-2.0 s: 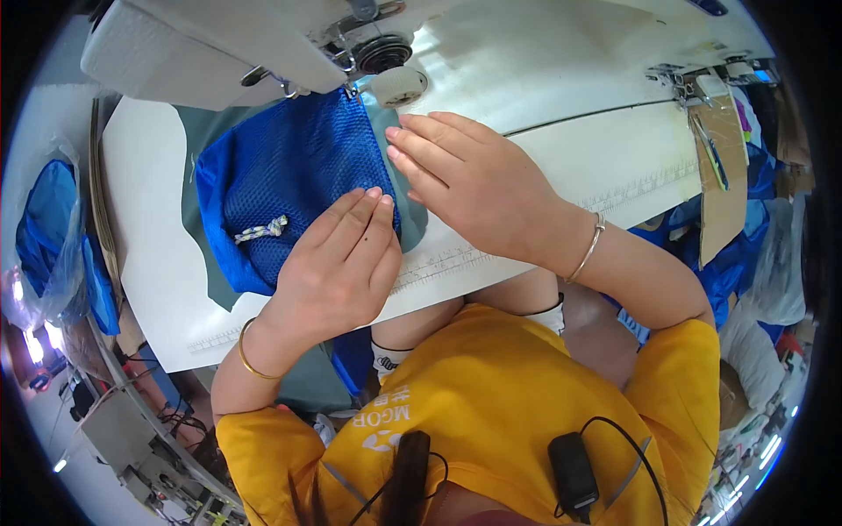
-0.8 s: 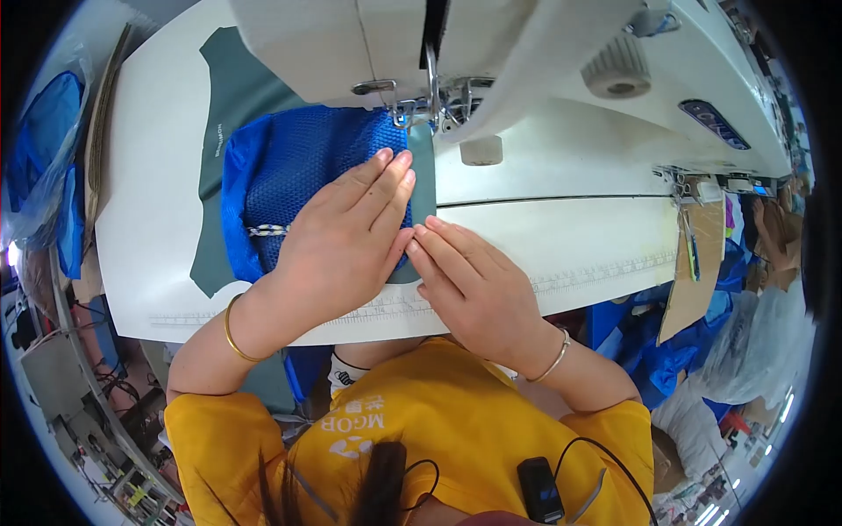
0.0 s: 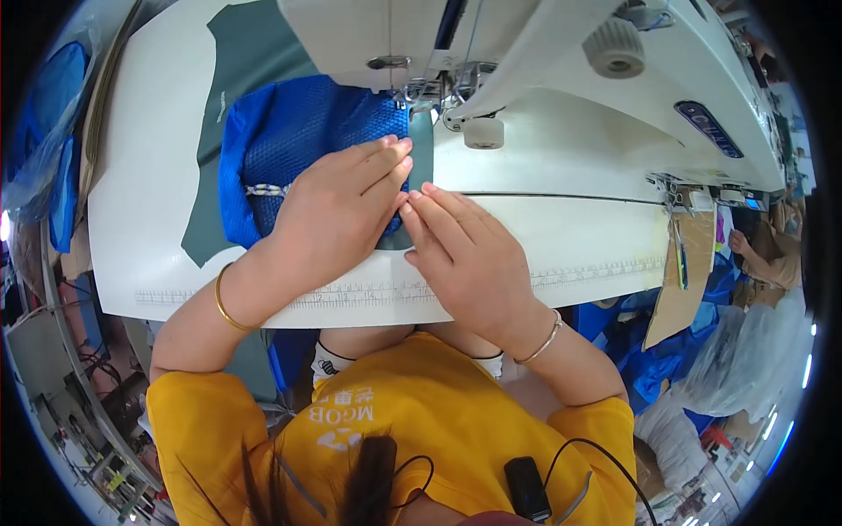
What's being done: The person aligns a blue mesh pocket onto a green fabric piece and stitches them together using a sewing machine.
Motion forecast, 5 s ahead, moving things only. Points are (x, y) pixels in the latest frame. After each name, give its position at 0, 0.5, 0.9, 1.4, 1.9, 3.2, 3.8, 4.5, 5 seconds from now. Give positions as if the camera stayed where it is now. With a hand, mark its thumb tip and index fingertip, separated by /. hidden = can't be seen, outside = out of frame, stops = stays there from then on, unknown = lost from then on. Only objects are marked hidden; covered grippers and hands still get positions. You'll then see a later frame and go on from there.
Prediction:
blue mesh pocket: (305, 151) (306, 128) (323, 135) (327, 127) (326, 119) (306, 118) (313, 113) (310, 129) (315, 116)
green fabric piece: (274, 138) (276, 117) (294, 127) (302, 122) (294, 122) (276, 114) (289, 109) (284, 119) (289, 112)
left hand: (392, 197)/(408, 164) (394, 171)/(402, 138) (359, 219)/(380, 185) (375, 207)/(399, 183) (376, 187)/(388, 176) (371, 199)/(383, 186) (368, 184)/(379, 174) (378, 218)/(391, 192) (371, 179)/(385, 164)
right hand: (415, 262)/(405, 212) (418, 213)/(410, 173) (423, 201)/(418, 168) (431, 236)/(425, 201) (428, 230)/(424, 201) (427, 231)/(419, 198) (423, 237)/(420, 203) stops

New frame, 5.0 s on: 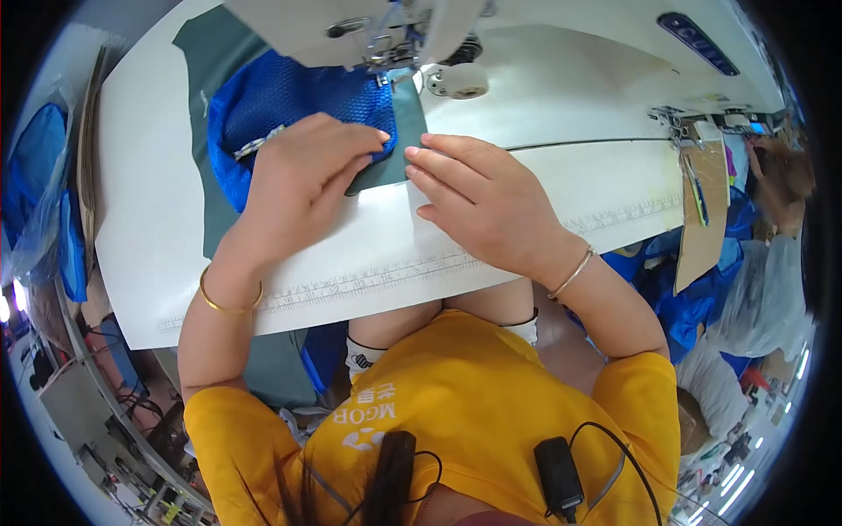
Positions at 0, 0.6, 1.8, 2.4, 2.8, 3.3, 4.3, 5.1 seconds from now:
blue mesh pocket: (292, 109) (282, 105) (290, 113) (300, 126) (297, 125) (287, 100) (281, 96) (277, 85)
green fabric piece: (266, 112) (262, 117) (263, 115) (269, 125) (263, 124) (255, 104) (249, 98) (245, 96)
left hand: (362, 160)/(373, 142) (349, 140)/(365, 130) (368, 194)/(385, 166) (384, 194)/(395, 162) (378, 190)/(389, 158) (367, 152)/(380, 127) (365, 147)/(372, 120) (367, 134)/(371, 109)
right hand: (425, 210)/(416, 176) (435, 210)/(424, 187) (426, 219)/(419, 178) (425, 208)/(414, 170) (422, 207)/(411, 167) (410, 168)/(416, 143) (409, 153)/(414, 134) (407, 148)/(398, 106)

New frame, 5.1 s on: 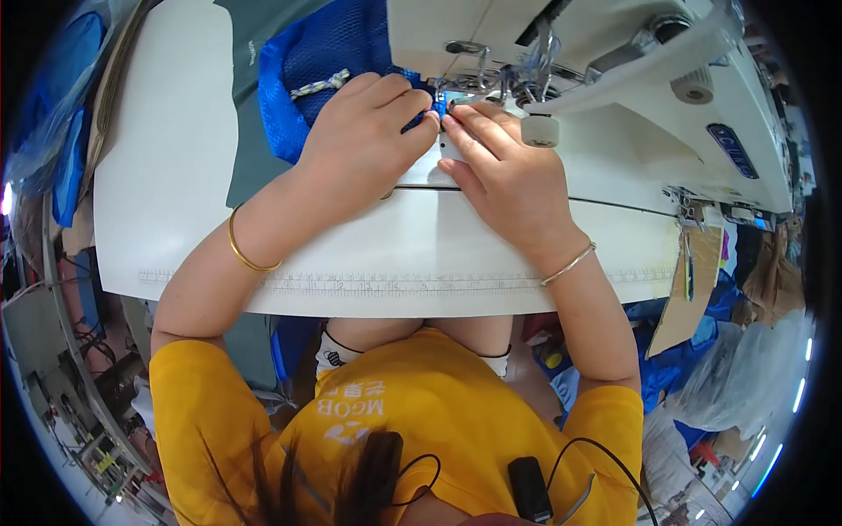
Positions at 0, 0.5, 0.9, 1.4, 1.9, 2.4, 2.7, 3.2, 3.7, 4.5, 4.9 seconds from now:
blue mesh pocket: (338, 68) (338, 62) (338, 59) (341, 53) (338, 109) (407, 199) (416, 206) (399, 211) (395, 215) (388, 198) (379, 195)
green fabric piece: (303, 68) (301, 66) (300, 64) (301, 56) (287, 88) (352, 231) (369, 234) (363, 235) (357, 238) (348, 208) (338, 206)
left hand: (412, 144)/(424, 122) (403, 139)/(425, 120) (403, 133)/(425, 116) (407, 130)/(414, 117) (281, 197)/(256, 145) (370, 132)/(366, 112) (421, 124)/(420, 106) (409, 93)/(405, 82) (418, 118)/(435, 115) (431, 208)/(454, 131) (426, 216)/(450, 133)
right hand: (443, 168)/(448, 126) (443, 164)/(449, 122) (445, 163)/(448, 121) (443, 163)/(449, 121) (453, 161)/(460, 121) (485, 143)/(478, 169) (474, 128)/(489, 160) (441, 158)/(439, 174) (430, 166)/(458, 190) (447, 275)/(470, 216) (474, 169)/(465, 131)

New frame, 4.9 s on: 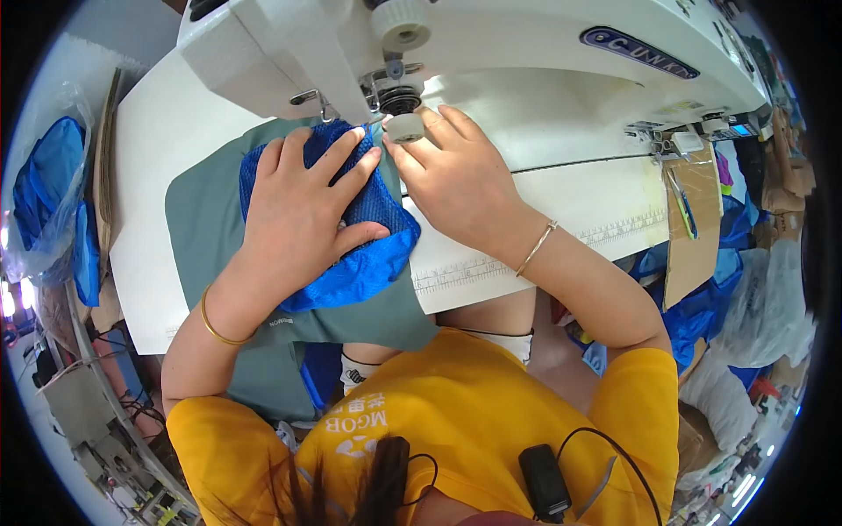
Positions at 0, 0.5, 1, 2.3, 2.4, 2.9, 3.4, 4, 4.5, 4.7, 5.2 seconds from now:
blue mesh pocket: (331, 221) (328, 220) (325, 213) (322, 201) (322, 198) (320, 200) (314, 200) (312, 203) (326, 213) (320, 211) (333, 207)
green fabric piece: (300, 239) (291, 240) (286, 232) (296, 230) (297, 227) (288, 230) (282, 235) (282, 235) (295, 236) (289, 237) (300, 233)
left hand: (377, 228)/(374, 151) (376, 228)/(367, 156) (372, 223)/(360, 152) (350, 276)/(357, 263) (348, 278)/(350, 266) (356, 286)/(357, 287) (356, 301)/(348, 301) (357, 314)/(345, 303) (306, 200)/(287, 198) (281, 179)/(275, 181) (344, 240)/(345, 214)
right hand: (411, 174)/(393, 143) (417, 170)/(382, 140) (406, 173)/(386, 147) (411, 326)/(408, 296) (409, 274)/(413, 258) (370, 234)/(384, 213) (370, 248)/(366, 238) (356, 243)/(355, 241) (377, 226)/(385, 244) (377, 219)/(366, 252) (387, 229)/(374, 259)

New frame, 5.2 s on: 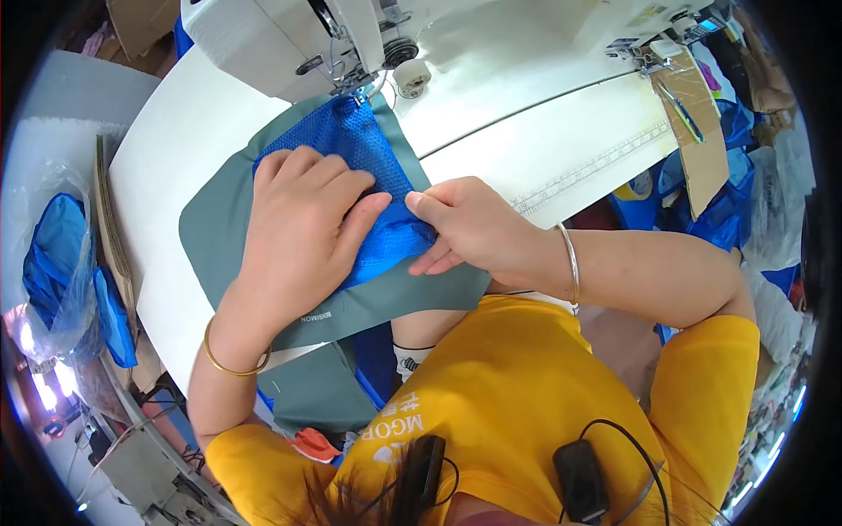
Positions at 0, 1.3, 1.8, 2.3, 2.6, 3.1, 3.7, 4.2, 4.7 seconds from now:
blue mesh pocket: (349, 187) (337, 195) (335, 192) (325, 196) (339, 197) (352, 193) (342, 187) (347, 184) (338, 184)
green fabric piece: (322, 221) (311, 227) (306, 218) (299, 221) (313, 227) (330, 227) (322, 215) (323, 218) (316, 223)
left hand: (369, 214)/(363, 189) (374, 237)/(398, 169) (351, 182)/(346, 135) (388, 199)/(383, 148) (401, 196)/(389, 147) (407, 276)/(420, 236) (408, 269)/(414, 260) (382, 255)/(362, 223) (392, 236)/(396, 188)
right hand: (408, 196)/(403, 231) (464, 292)/(448, 249) (427, 237)/(412, 201) (434, 248)/(406, 208) (458, 245)/(438, 205) (480, 271)/(472, 248) (422, 220)/(427, 214) (417, 218)/(426, 240) (411, 219)/(429, 244)

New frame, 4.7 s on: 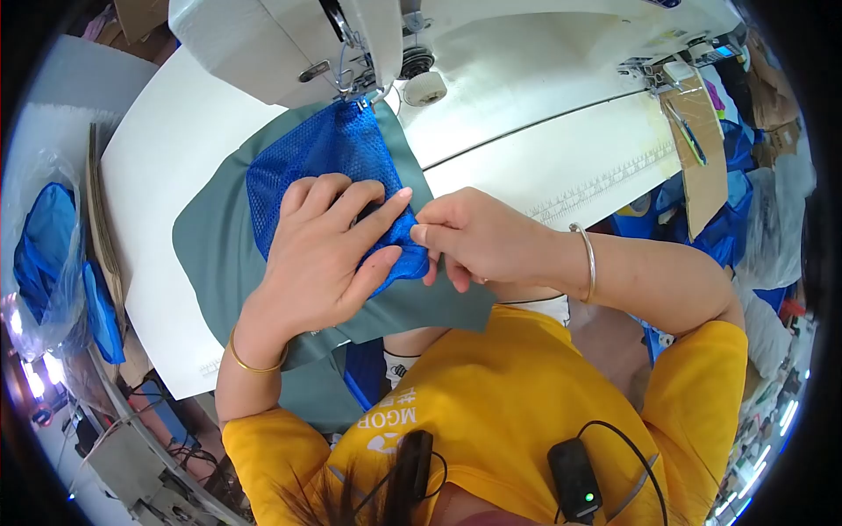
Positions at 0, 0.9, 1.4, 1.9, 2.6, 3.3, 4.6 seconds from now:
blue mesh pocket: (337, 195) (330, 205) (330, 202) (324, 190) (322, 170) (318, 166) (304, 153)
green fabric piece: (313, 234) (304, 238) (304, 231) (298, 219) (299, 206) (303, 198) (281, 191)
left hand: (392, 252)/(398, 202) (398, 257)/(403, 199) (401, 257)/(403, 194) (392, 235)/(398, 171) (388, 243)/(400, 200) (394, 215)/(387, 217) (367, 200)/(377, 178)
right hand: (411, 234)/(429, 260) (451, 297)/(433, 267) (449, 293)/(437, 262) (443, 275)/(427, 240) (445, 244)/(428, 207) (447, 243)/(431, 207) (427, 220)/(410, 181)

